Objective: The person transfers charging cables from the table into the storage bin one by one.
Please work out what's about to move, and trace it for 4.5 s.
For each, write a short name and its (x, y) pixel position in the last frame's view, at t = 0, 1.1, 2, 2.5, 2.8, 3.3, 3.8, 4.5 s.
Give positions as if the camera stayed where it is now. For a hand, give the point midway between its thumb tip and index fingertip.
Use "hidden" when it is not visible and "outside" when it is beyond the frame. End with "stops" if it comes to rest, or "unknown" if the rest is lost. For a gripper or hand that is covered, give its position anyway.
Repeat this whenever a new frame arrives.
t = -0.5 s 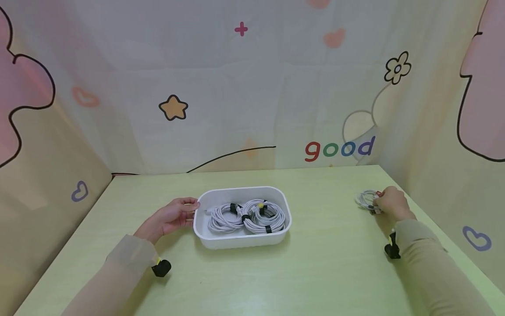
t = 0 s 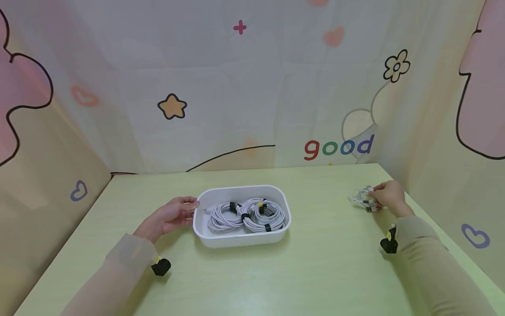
small coiled white cable with green ties: (362, 198) (319, 183) (267, 207) stops
small coiled white cable with red ties: (371, 198) (371, 198) (371, 198) (369, 199) (366, 199) (359, 195) (344, 191) (324, 179)
right hand: (365, 191) (323, 178) (299, 174) (372, 193) (373, 198) (370, 195) (353, 188) (330, 178)

